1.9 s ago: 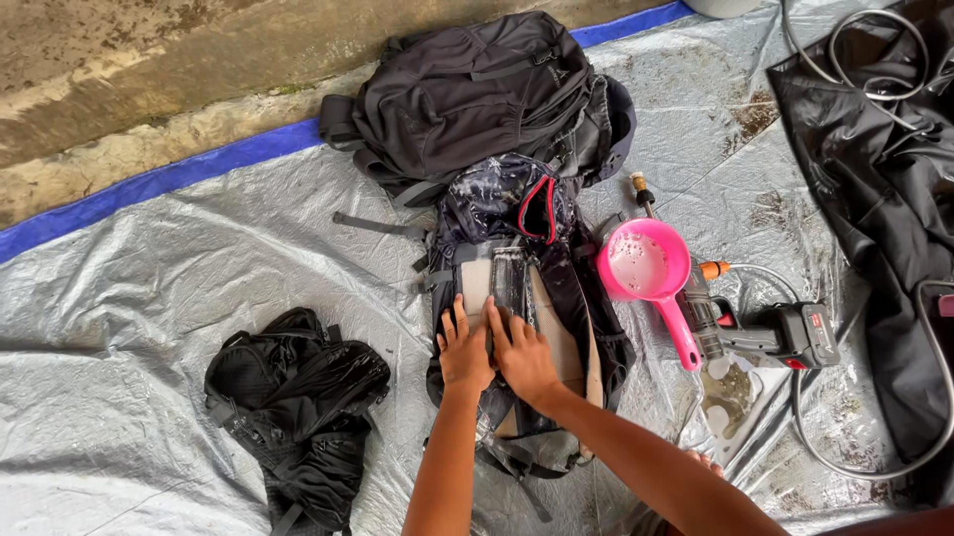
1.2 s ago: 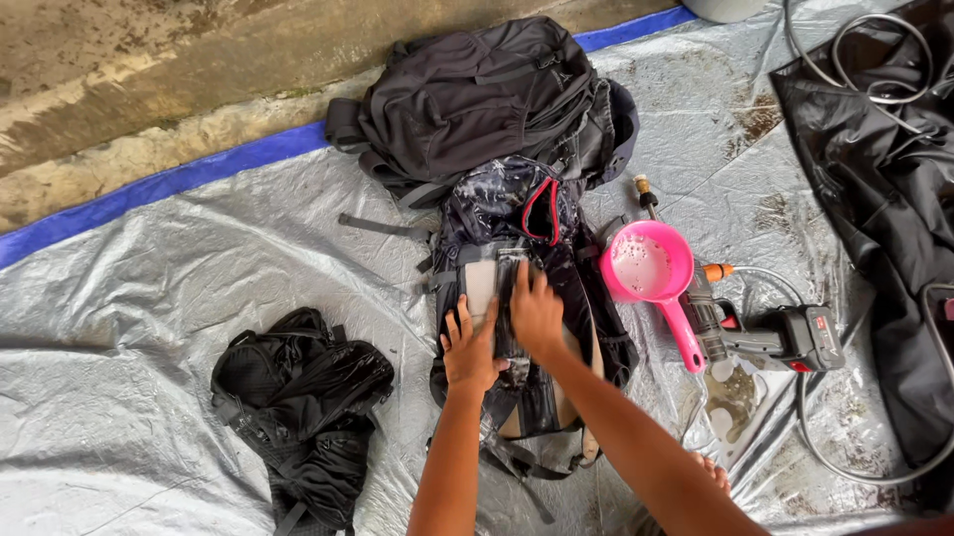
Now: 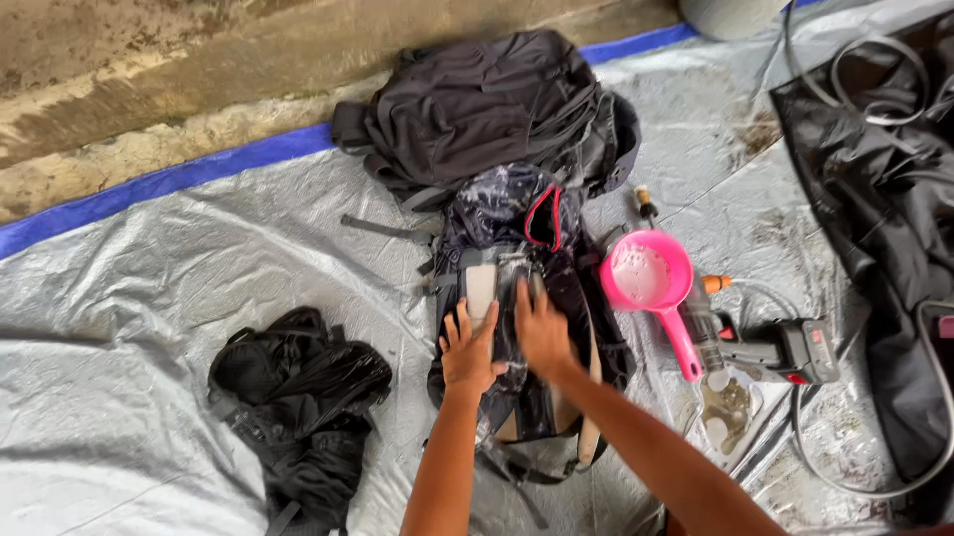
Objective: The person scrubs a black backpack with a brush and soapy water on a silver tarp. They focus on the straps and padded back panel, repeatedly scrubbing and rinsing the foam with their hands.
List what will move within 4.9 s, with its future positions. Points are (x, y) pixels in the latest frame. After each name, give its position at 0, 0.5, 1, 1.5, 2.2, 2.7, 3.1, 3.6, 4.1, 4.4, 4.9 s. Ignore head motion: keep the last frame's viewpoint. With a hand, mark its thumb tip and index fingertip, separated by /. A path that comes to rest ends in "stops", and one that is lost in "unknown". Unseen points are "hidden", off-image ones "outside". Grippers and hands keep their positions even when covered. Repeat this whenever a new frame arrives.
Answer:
small brown scrub brush: (529, 289) (510, 320) (511, 312) (516, 280) (524, 322) (567, 311) (559, 343) (562, 298) (575, 259) (580, 250) (630, 268)
black backpack with beige back padding and red trim: (525, 323) (525, 323) (525, 323) (525, 323) (525, 323) (528, 329) (515, 350) (529, 350) (522, 341) (526, 345) (529, 347)
left hand: (502, 366)/(492, 304) (503, 367)/(491, 301) (501, 368)/(492, 304) (506, 366)/(493, 303) (497, 374)/(505, 312) (535, 394)/(520, 333) (522, 396)/(507, 355) (527, 315)/(532, 242) (548, 392)/(543, 342) (574, 369)/(565, 332) (513, 368)/(508, 333)
right hand: (519, 309)/(520, 278) (505, 338)/(502, 307) (500, 328)/(504, 296) (502, 304)/(511, 272) (511, 339)/(519, 307) (554, 334)/(578, 321) (548, 367)/(570, 355) (557, 303)/(557, 322) (564, 275)/(580, 231) (571, 267)/(591, 239) (628, 276)/(633, 267)

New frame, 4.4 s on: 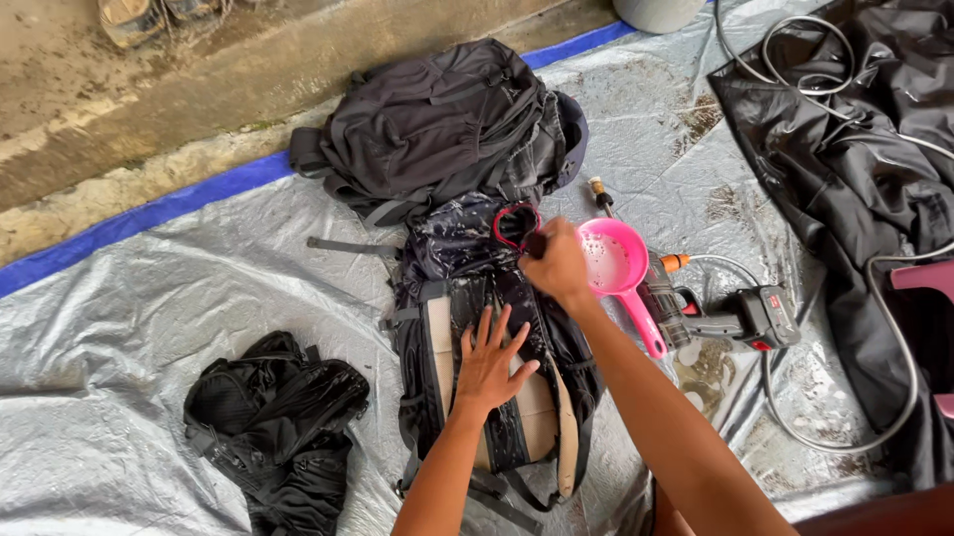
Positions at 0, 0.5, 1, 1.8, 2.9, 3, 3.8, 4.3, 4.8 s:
small brown scrub brush: (534, 246) (588, 259) (524, 303) (507, 285) (523, 299) (512, 274) (534, 288) (529, 285) (534, 300)
left hand: (539, 360)/(528, 326) (482, 366)/(475, 333) (526, 404)/(516, 344) (517, 414)/(515, 345) (517, 413)/(515, 344) (516, 411)/(515, 341) (517, 408)/(519, 340) (517, 417)/(515, 331) (518, 416)/(518, 329)
right hand: (527, 262)/(543, 234) (587, 267)/(592, 257) (511, 320)/(516, 291) (493, 295)/(501, 271) (509, 313)/(519, 283) (499, 280)/(509, 256) (520, 301)/(531, 276) (516, 294)/(527, 267) (522, 309)/(532, 281)

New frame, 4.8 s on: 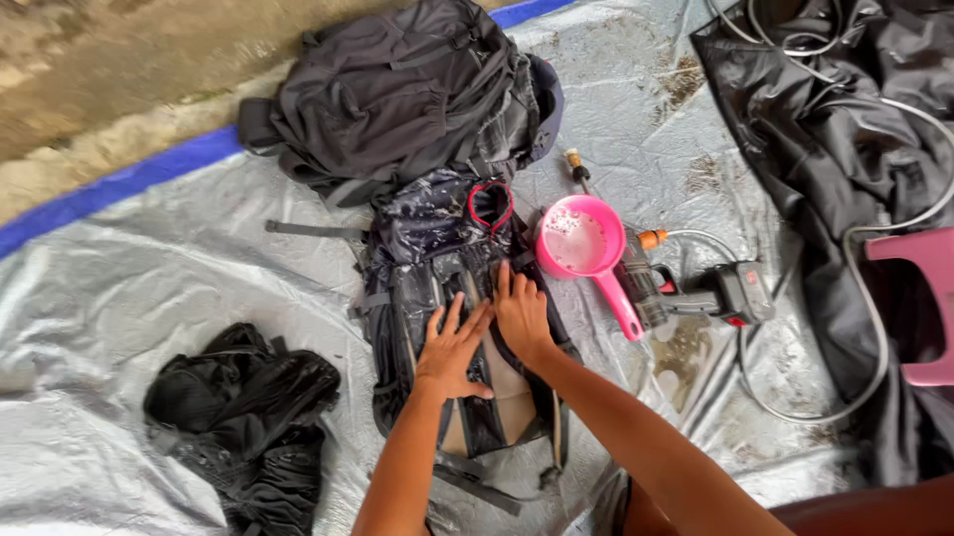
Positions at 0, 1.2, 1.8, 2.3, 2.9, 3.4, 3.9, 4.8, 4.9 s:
small brown scrub brush: (508, 278) (497, 308) (494, 299) (484, 245) (499, 271) (509, 294) (501, 295) (500, 323) (514, 356)
right hand: (496, 288)/(506, 259) (487, 323)/(491, 291) (484, 311)/(489, 279) (473, 257)/(480, 228) (487, 283)/(497, 254) (497, 309)/(503, 276) (488, 307)/(498, 276) (489, 335)/(496, 308) (504, 367)/(510, 338)

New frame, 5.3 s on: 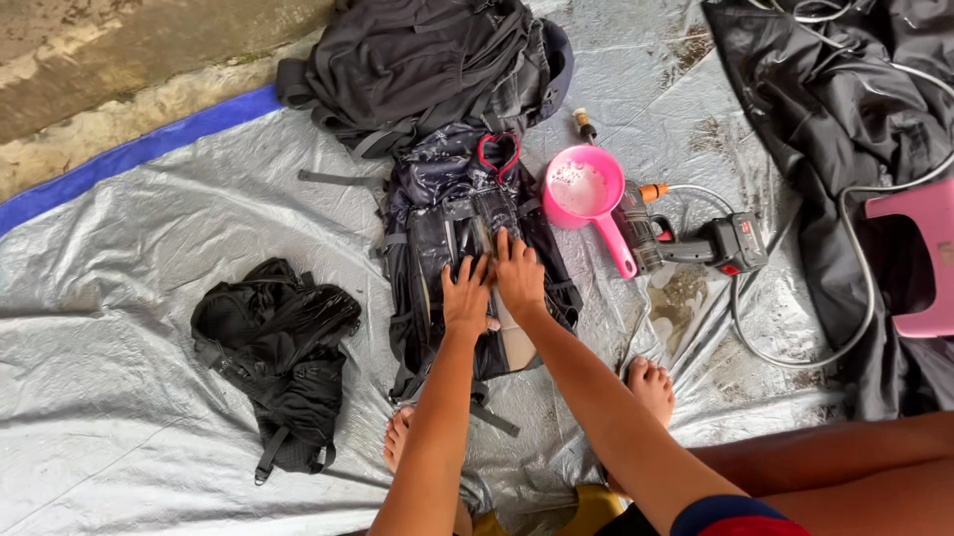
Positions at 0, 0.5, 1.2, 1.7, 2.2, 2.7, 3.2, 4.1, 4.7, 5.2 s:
small brown scrub brush: (507, 246) (516, 264) (496, 219) (510, 240) (471, 195) (454, 183) (484, 212) (574, 179) (508, 193) (472, 194)
left hand: (497, 325)/(494, 265) (494, 326)/(497, 260) (499, 323)/(497, 265) (500, 320)/(495, 260) (497, 318)/(496, 250) (497, 316)/(493, 253) (457, 215)/(449, 211) (479, 262)/(461, 237) (486, 297)/(470, 250) (481, 315)/(469, 257)
right hand: (494, 257)/(504, 226) (506, 271)/(514, 244) (488, 230)/(494, 199) (498, 253)/(505, 223) (480, 201)/(476, 177) (462, 194)/(460, 170) (489, 225)/(491, 201) (564, 187)/(586, 186) (495, 206)/(512, 190) (460, 207)/(473, 180)

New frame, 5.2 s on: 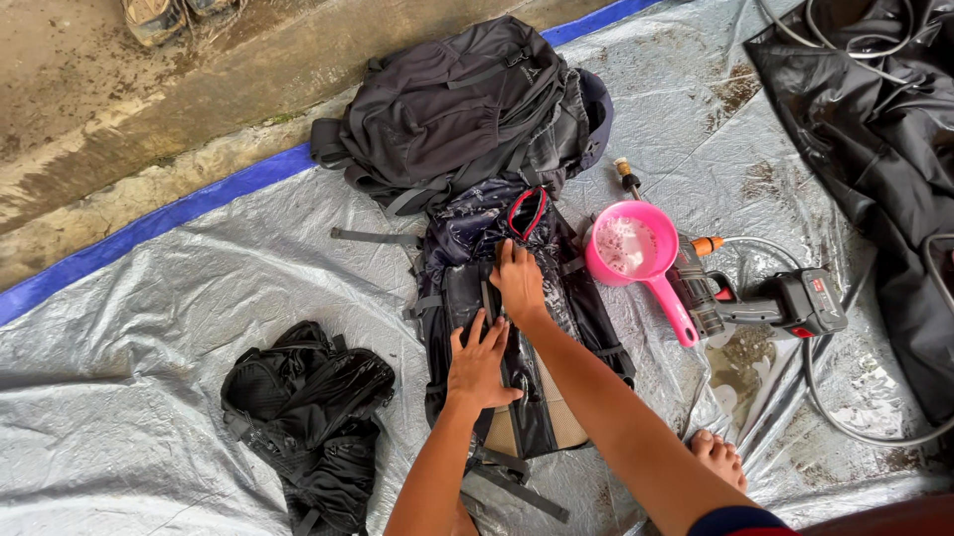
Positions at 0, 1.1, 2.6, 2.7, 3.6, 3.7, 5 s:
small brown scrub brush: (507, 256) (510, 261) (507, 302) (505, 280) (499, 265) (507, 304) (515, 331)
left hand: (521, 392)/(507, 327) (486, 352)/(503, 319) stops
right hand: (495, 269)/(508, 241) (497, 270)/(509, 242) (493, 318)/(506, 288) (494, 295)/(506, 267) (489, 289)/(498, 258) (495, 319)/(507, 289) (504, 347)/(509, 316)

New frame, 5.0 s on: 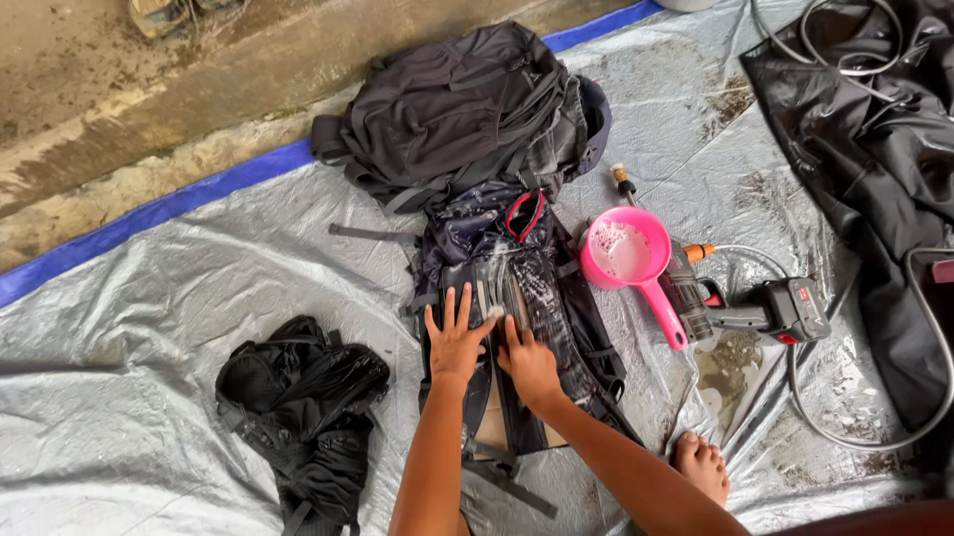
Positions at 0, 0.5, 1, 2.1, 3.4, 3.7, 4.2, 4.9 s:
small brown scrub brush: (513, 332) (512, 317) (507, 291) (503, 332) (502, 323) (510, 379) (519, 410) (526, 411)
left hand: (484, 349)/(497, 313) (483, 348)/(495, 312) (483, 347)/(491, 302) (475, 345)/(476, 292) (477, 341)/(479, 286) stops
right hand: (502, 348)/(508, 317) (499, 334)/(508, 303) (495, 304)/(506, 274) (494, 345)/(494, 311) (491, 344)/(497, 307) (498, 398)/(501, 361) (504, 435)/(510, 396) (516, 433)/(517, 396)

